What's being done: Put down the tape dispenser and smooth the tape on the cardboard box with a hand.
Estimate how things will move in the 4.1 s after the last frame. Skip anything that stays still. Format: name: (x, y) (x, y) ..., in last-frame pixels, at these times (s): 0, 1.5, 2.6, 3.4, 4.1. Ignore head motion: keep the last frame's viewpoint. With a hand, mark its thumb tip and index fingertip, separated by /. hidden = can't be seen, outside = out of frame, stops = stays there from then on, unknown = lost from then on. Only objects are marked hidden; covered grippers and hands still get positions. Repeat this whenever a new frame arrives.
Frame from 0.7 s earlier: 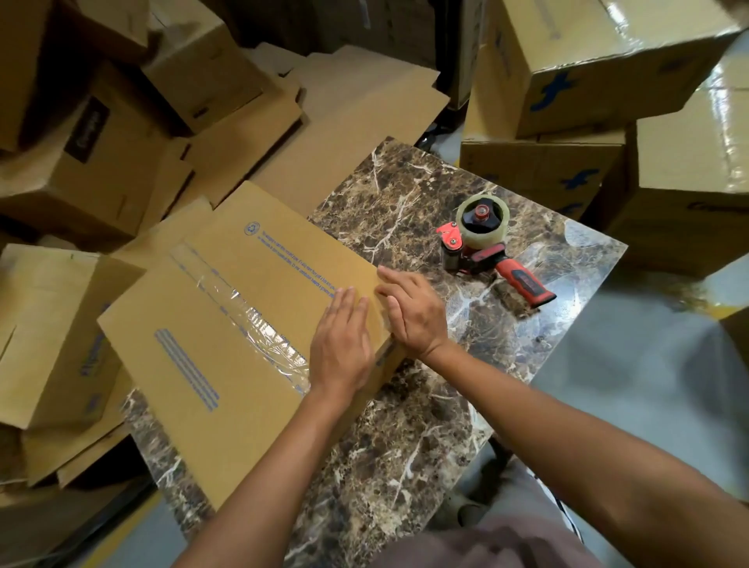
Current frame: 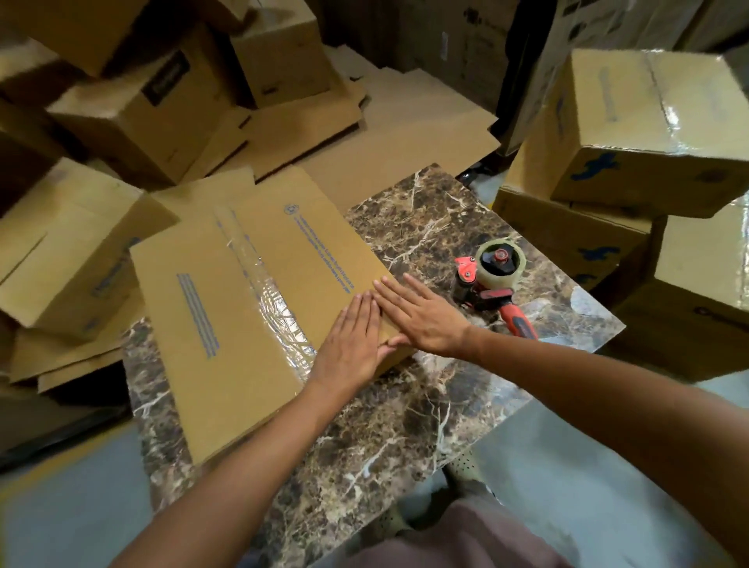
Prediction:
left hand: (397, 343)/(372, 297) (332, 376)/(285, 339) (202, 412)/(167, 423) (162, 475)/(177, 444) (158, 441)/(178, 425)
right hand: (386, 338)/(379, 291) (332, 375)/(309, 339) (303, 396)/(273, 371) (298, 399)/(271, 373) (216, 451)/(195, 424)

